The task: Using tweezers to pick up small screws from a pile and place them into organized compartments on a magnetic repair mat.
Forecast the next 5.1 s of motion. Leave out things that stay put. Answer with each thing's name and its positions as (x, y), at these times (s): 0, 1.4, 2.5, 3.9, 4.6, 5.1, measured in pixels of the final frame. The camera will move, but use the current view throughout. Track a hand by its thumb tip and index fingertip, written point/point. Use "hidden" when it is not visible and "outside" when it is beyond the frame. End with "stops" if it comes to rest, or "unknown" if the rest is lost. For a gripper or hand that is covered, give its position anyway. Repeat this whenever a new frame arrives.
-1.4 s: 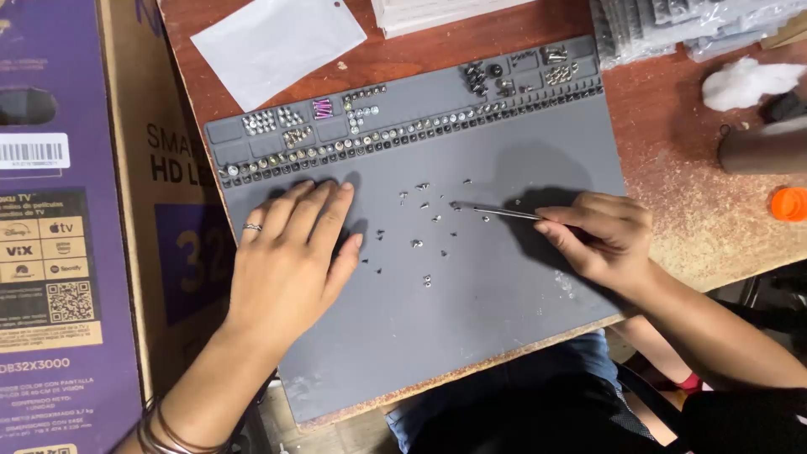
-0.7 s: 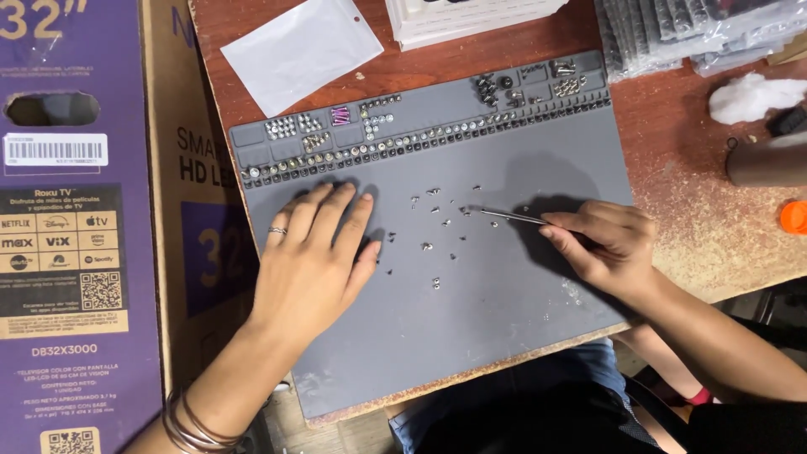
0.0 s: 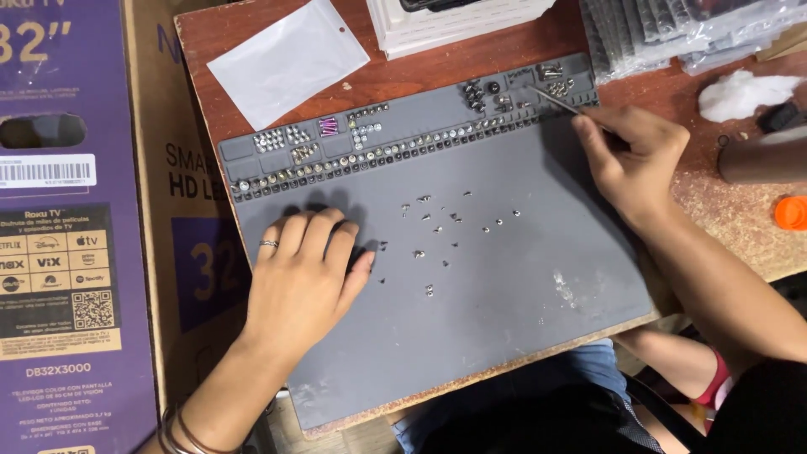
metal tweezers: (567, 107) (564, 103) (498, 253) (559, 97) (560, 97) (490, 264)
small black screw: (455, 245) (455, 245) (453, 244) (521, 76) (520, 76) hidden
right hand: (580, 118)/(579, 117) (578, 115)/(577, 108) (522, 267)/(521, 256) (576, 110)/(577, 102) (576, 112)/(578, 102) (517, 268)/(516, 259)

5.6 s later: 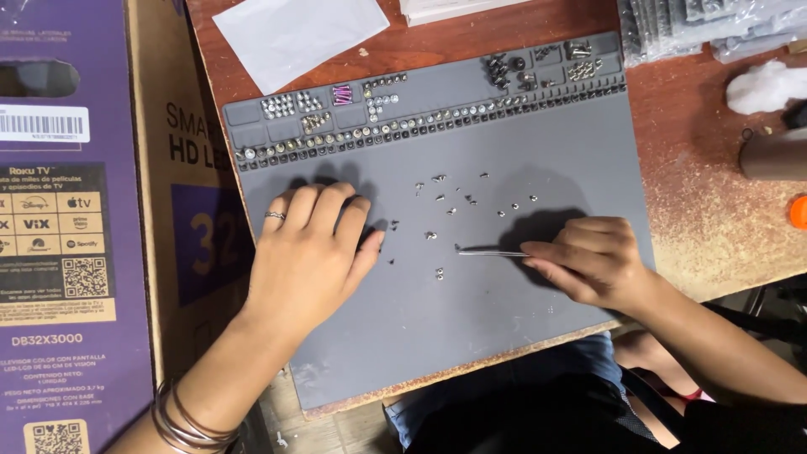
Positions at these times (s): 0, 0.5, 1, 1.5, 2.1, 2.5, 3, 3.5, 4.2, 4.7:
metal tweezers: (502, 253) (501, 252) (502, 254) (502, 252) (619, 103) (600, 114) (593, 151) (593, 151) (600, 146) (602, 146)
small black screw: (458, 248) (458, 248) (458, 248) (458, 251) (516, 184) (552, 143) (552, 143) (553, 139) (557, 132) (559, 130)
right hand: (528, 260)/(527, 249) (527, 260)/(526, 248) (529, 261)/(529, 249) (527, 258)/(528, 249) (621, 108)/(619, 106) (611, 121)/(611, 115) (615, 163)/(616, 156) (615, 162)/(614, 155) (624, 157)/(623, 149) (625, 158)/(625, 151)

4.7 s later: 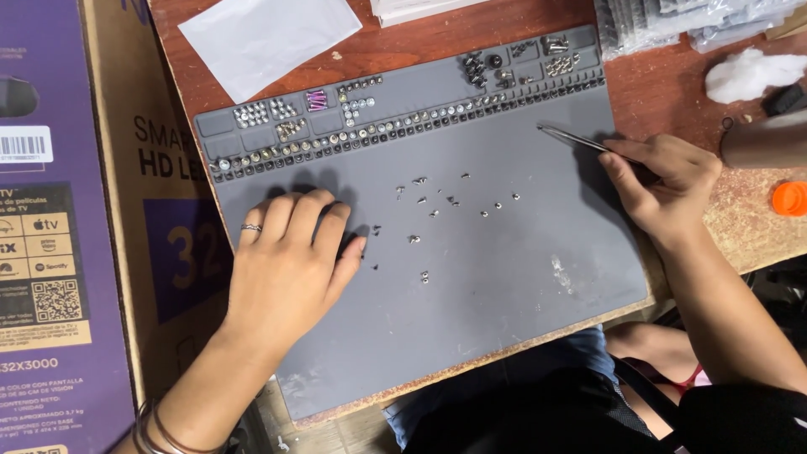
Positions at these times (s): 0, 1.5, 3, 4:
metal tweezers: (584, 141) (570, 73) (420, 268) (575, 81)
small black screw: (540, 126) (528, 49) hidden hidden
small black screw: (362, 257) (362, 257) (374, 268) (542, 54)
left hand: (358, 237)/(337, 214) (358, 238)/(339, 213) (300, 221)/(323, 208) (302, 219)/(327, 211)
right hand: (607, 152)/(606, 146) (588, 83)/(587, 76) (445, 274)/(444, 259) (589, 91)/(591, 86)

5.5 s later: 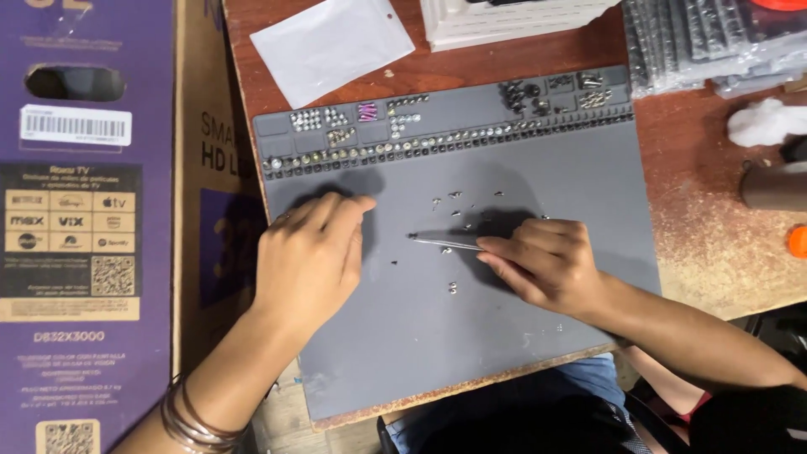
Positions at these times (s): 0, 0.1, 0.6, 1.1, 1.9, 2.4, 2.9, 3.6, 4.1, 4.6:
metal tweezers: (456, 245) (483, 223) (607, 118) (609, 109) (608, 114) (610, 111) (451, 244) (451, 231) (475, 222) (619, 101)
small black screw: (412, 236) (442, 210) (578, 92) (576, 79) (574, 84) hidden hidden hidden hidden hidden
right hand: (485, 249)/(479, 245) (504, 233)/(507, 232) (620, 130)/(619, 128) (622, 125)/(623, 118) (619, 128)/(621, 124) (625, 127)/(628, 124) (476, 248)/(474, 245) (478, 239)/(476, 233) (502, 225)/(509, 230) (647, 102)/(656, 120)

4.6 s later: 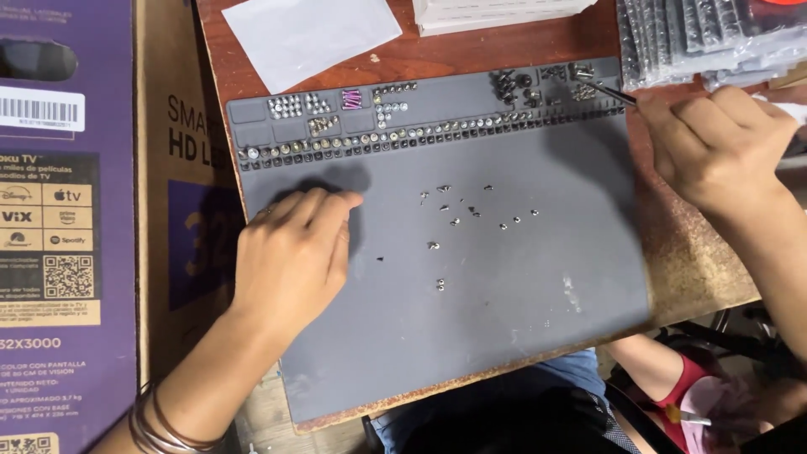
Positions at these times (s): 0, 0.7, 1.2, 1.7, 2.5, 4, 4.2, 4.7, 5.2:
metal tweezers: (613, 93) (595, 94) (596, 93) (486, 251) (432, 261) (586, 105) (586, 105) (598, 111) (540, 191)
small black screw: (380, 259) (380, 259) (380, 259) (380, 259) (387, 257) (556, 79) (557, 79) hidden hidden
left hand: (330, 221)/(354, 203) (331, 222)/(352, 205) (332, 219)/(352, 205) (334, 220)/(355, 204) (334, 220)/(354, 206) (334, 220)/(354, 206) (334, 217)/(353, 205) (334, 215)/(353, 205) (355, 216)/(355, 206)
right hand: (641, 95)/(649, 113) (665, 94)/(627, 118) (659, 82)/(637, 116) (528, 263)/(522, 254) (463, 273)/(460, 258) (605, 120)/(606, 114) (604, 121)/(607, 115) (609, 124)/(609, 116) (562, 195)/(563, 188)

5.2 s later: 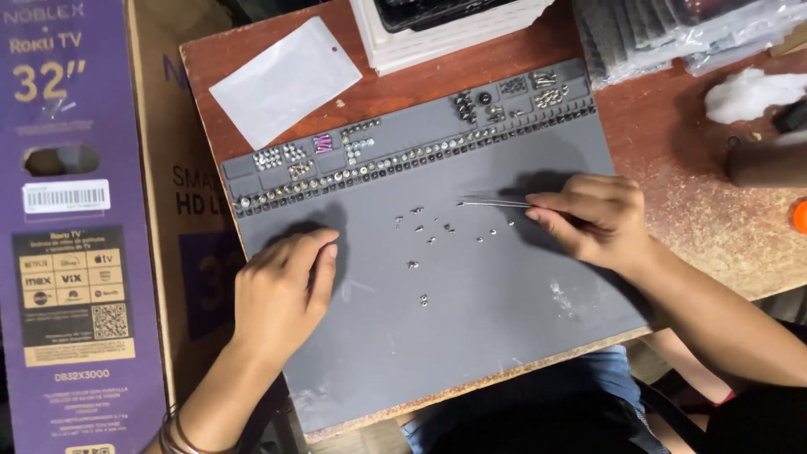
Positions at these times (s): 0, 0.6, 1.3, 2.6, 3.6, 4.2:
metal tweezers: (504, 204) (507, 205) (488, 230) (467, 246) (457, 236) (465, 225)
right hand: (526, 206)/(527, 199) (528, 203)/(528, 204) (513, 234)/(513, 223) (490, 245)/(489, 243) (483, 245)/(484, 232) (492, 233)/(494, 220)

